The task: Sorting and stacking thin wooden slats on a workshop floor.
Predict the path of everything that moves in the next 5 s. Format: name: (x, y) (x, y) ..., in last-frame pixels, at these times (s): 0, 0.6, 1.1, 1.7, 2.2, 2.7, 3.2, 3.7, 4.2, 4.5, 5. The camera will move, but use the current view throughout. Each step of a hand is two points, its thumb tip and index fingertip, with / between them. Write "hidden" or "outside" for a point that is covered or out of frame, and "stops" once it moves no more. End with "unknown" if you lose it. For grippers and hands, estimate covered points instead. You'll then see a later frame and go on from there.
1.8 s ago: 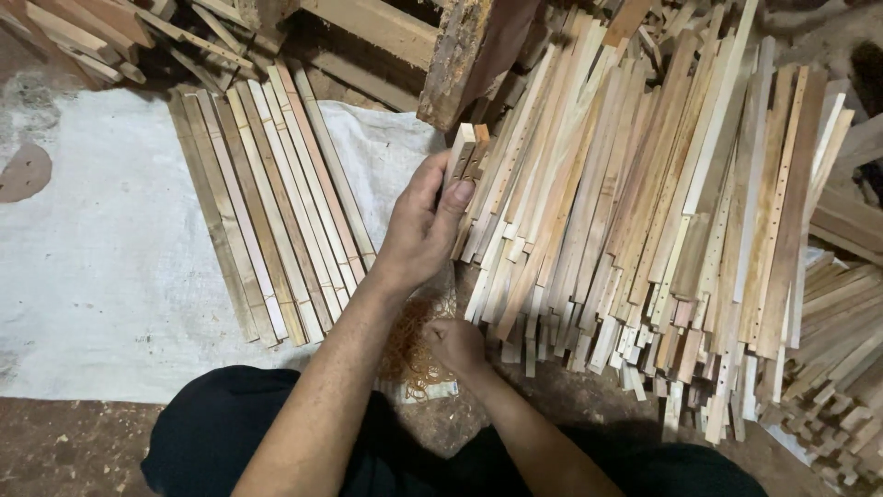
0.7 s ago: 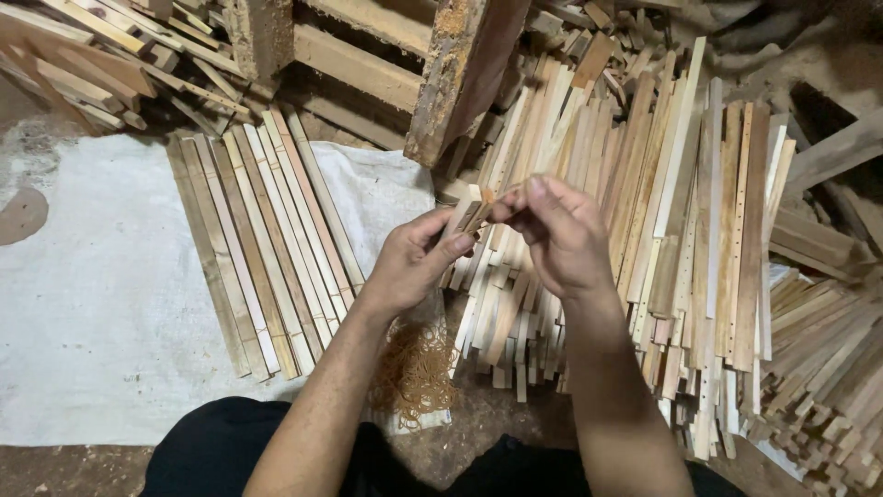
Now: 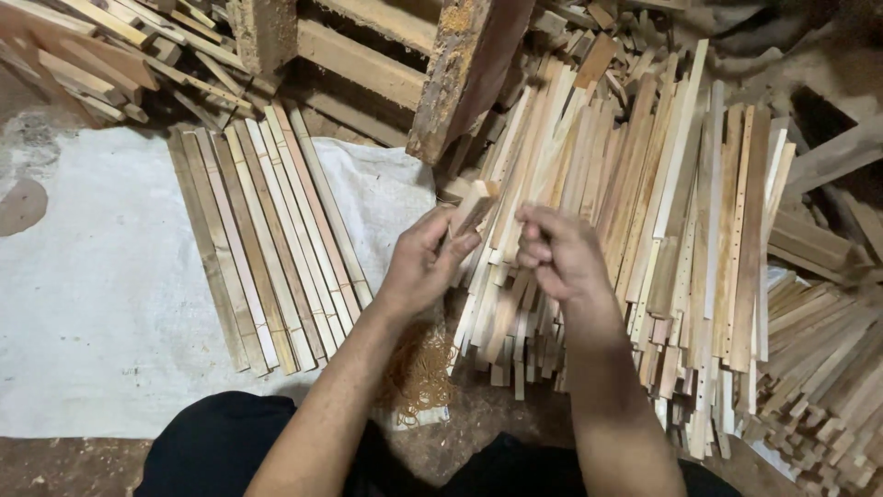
pair of wooden slats, orange and pale: (453, 237) (445, 234) (377, 171) (282, 241) (256, 259) stops
pair of tan drilled wooden slats: hidden hidden hidden hidden hidden hidden hidden hidden (575, 218) (566, 231) (549, 223)
orange rubber band: (486, 232) (446, 231) (353, 129) hidden hidden hidden hidden hidden hidden hidden hidden
left hand: (480, 238)/(481, 225) (461, 239)/(458, 215) (377, 176)/(366, 163) (310, 292)/(287, 287) (265, 297)/(248, 289) (279, 304)/(259, 292) (382, 288)/(378, 280) (512, 295)/(508, 283) (534, 302)/(533, 303) (548, 293)/(532, 289) (533, 291)/(537, 300)
right hand: (535, 212)/(521, 216) (464, 273)/(473, 234) (390, 318)/(393, 312) (311, 335)/(310, 334) (273, 374)/(287, 357) (286, 359)/(292, 344) (406, 305)/(405, 305) (551, 306)/(558, 315) (547, 313)/(559, 307) (539, 326)/(538, 319) (556, 299)/(566, 301)

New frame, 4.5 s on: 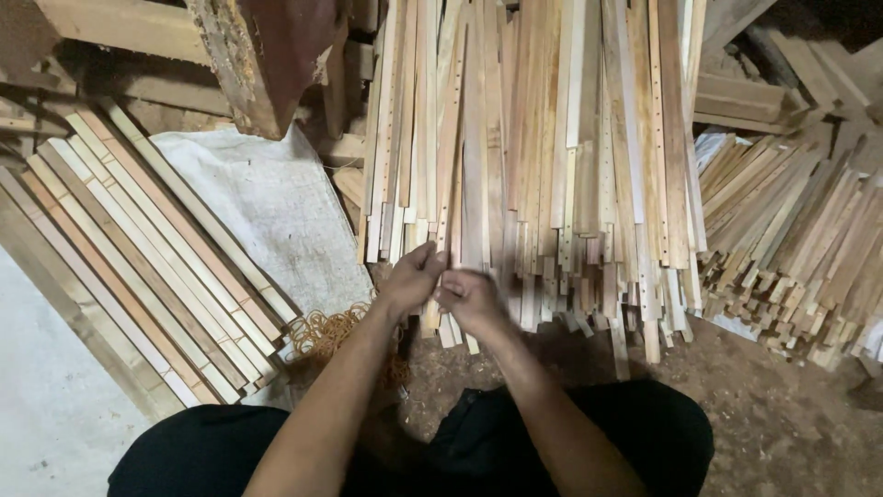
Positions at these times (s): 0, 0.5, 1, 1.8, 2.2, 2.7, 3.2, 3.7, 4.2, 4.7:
pair of tan drilled wooden slats: (448, 173) (424, 170) (419, 177) (423, 201) (416, 201) (312, 183) (186, 279) (203, 268) (206, 277) (227, 274)
orange rubber band: hidden hidden hidden hidden hidden hidden hidden (336, 356) (267, 247) (269, 254)
left hand: (443, 253)/(433, 247) (426, 255)/(435, 263) (419, 259)/(420, 262) (416, 265)/(410, 268) (417, 263)/(418, 265) (305, 227)/(307, 206) (205, 246)/(191, 207) (215, 248)/(215, 216) (224, 258)/(216, 217) (249, 268)/(252, 237)
right hand: (443, 292)/(443, 282) (469, 247)/(481, 245) (431, 269)/(444, 259) (405, 319)/(425, 285) (405, 324)/(411, 306) (313, 303)/(315, 295) (338, 353)/(348, 356) (342, 357)/(340, 352) (294, 232)/(299, 228) (276, 239)/(286, 239)

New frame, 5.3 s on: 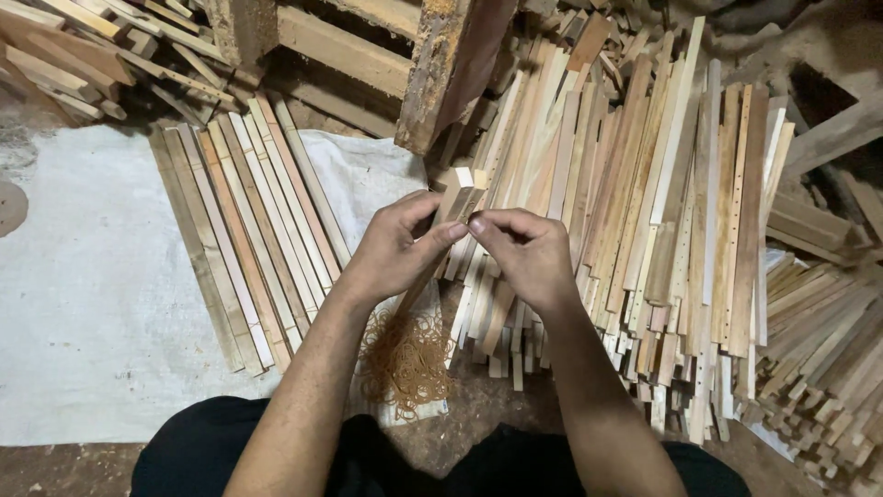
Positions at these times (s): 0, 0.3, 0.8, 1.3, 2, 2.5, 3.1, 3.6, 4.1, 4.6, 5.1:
pair of tan drilled wooden slats: (444, 229) (442, 225) (449, 227) (435, 223) (436, 215) (450, 202) (347, 159) (405, 203) (408, 214) (430, 219) (452, 227)
orange rubber band: (469, 225) (469, 220) (487, 202) (453, 240) (440, 222) (455, 191) hidden hidden hidden hidden hidden
orange rubber band: hidden hidden hidden hidden hidden hidden hidden (405, 357) (442, 244) (460, 208) (491, 209)
left hand: (462, 231)/(463, 215) (457, 224)/(462, 212) (470, 230)/(473, 228) (459, 236)/(455, 193) (459, 218)/(455, 188) (419, 212)/(427, 198) (387, 193)/(379, 181) (419, 210)/(415, 187) (431, 207)/(428, 183) (441, 227)/(447, 221) (483, 230)/(466, 237)
right hand: (474, 224)/(475, 216) (481, 221)/(475, 217) (534, 170)/(506, 162) (484, 263)/(479, 277) (458, 247)/(441, 233) (417, 266)/(411, 260) (393, 281)/(393, 287) (409, 353)/(407, 355) (453, 248)/(447, 238) (486, 195)/(471, 196) (517, 153)/(493, 137)

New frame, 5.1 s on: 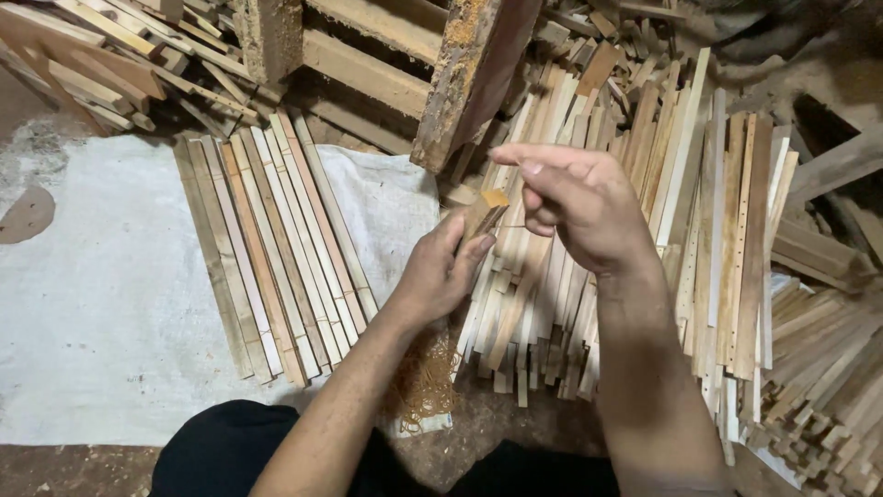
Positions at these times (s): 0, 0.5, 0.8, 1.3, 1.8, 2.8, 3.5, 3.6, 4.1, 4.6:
pair of tan drilled wooden slats: (464, 237) (450, 242) (455, 240) (466, 240) (453, 245) (246, 275) (241, 246) (244, 237) (244, 253) (244, 253)
orange rubber band: (502, 221) (457, 250) (476, 254) (457, 250) hidden hidden hidden hidden hidden hidden
left hand: (493, 241)/(476, 247) (472, 244)/(472, 201) (488, 245)/(476, 242) (475, 253)/(481, 234) (475, 244)/(467, 209) (269, 315)/(251, 308) (272, 303)/(259, 296) (277, 295)/(258, 289) (449, 290)/(446, 276) (518, 304)/(518, 297)
right hand: (529, 167)/(506, 152) (474, 269)/(460, 275) (522, 239)/(512, 243) (463, 273)/(452, 259) (418, 319)/(419, 301) (283, 369)/(300, 373) (269, 335)/(272, 325) (277, 336)/(280, 324) (479, 294)/(476, 293) (546, 297)/(568, 296)

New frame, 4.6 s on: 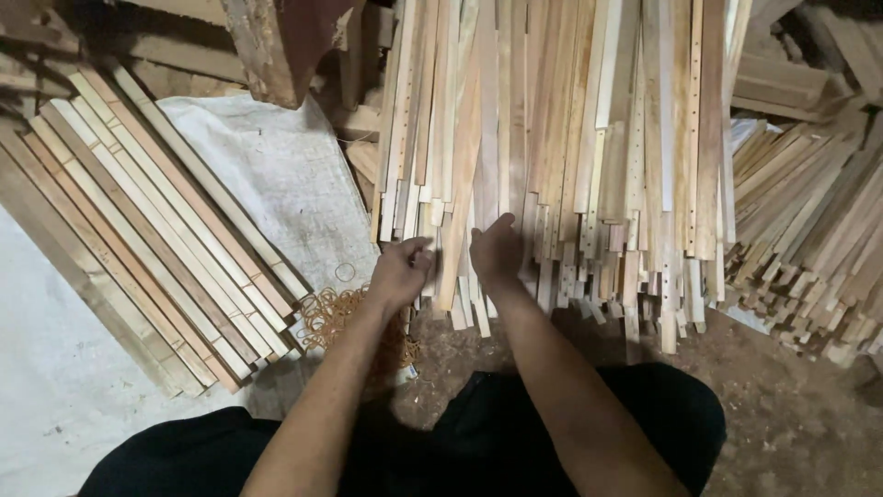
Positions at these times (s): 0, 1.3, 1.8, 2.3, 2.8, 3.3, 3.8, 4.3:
pair of drilled wooden slats, grey and yellow: hidden (439, 186) (391, 153) (260, 166) (239, 188) (292, 212) (302, 218) (158, 239)
left hand: (433, 259)/(435, 248) (415, 224)/(424, 231) (401, 253)/(392, 212) (244, 221)/(254, 184) (153, 214)/(153, 149) (184, 233)/(189, 177) (215, 236)/(201, 181) (175, 225)/(159, 183)
right hand: (479, 232)/(503, 224) (447, 267)/(448, 257) (402, 321)/(416, 273) (317, 365)/(327, 316) (280, 300)/(286, 289) (341, 292)/(336, 288) (327, 279)/(332, 279) (337, 266)/(328, 264)

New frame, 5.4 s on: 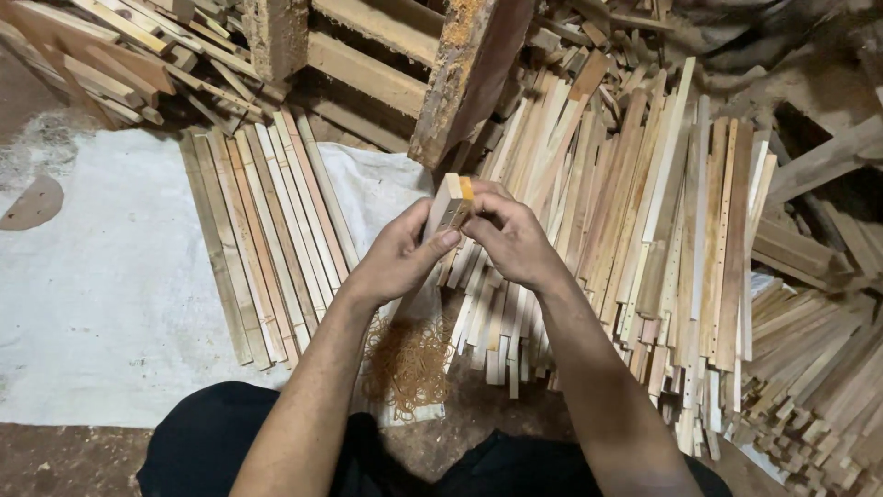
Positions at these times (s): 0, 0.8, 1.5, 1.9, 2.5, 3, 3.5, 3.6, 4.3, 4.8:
pair of drilled wooden slats, grey and yellow: (439, 232) (448, 233) (441, 232) (471, 247) (450, 232) (466, 227) (464, 243) (472, 253) (440, 218) (433, 225)
orange rubber band: (462, 228) (471, 233) (463, 239) (493, 220) (482, 247) (457, 227) (481, 228) (508, 247) hidden hidden
left hand: (455, 232)/(460, 209) (462, 240)/(469, 203) (458, 236)/(463, 223) (489, 261)/(496, 243) (473, 241)/(472, 210) (498, 245)/(481, 205) (454, 286)/(440, 274) (425, 280)/(422, 302) (443, 246)/(440, 218) (446, 228)/(438, 189)
right hand: (462, 228)/(461, 229) (474, 235)/(470, 239) (468, 244)/(470, 241) (511, 163)/(494, 175) (505, 244)/(504, 253) (456, 255)/(451, 257) (443, 239)/(460, 232) (459, 248)/(476, 232) (421, 293)/(425, 292) (403, 332)/(413, 321)

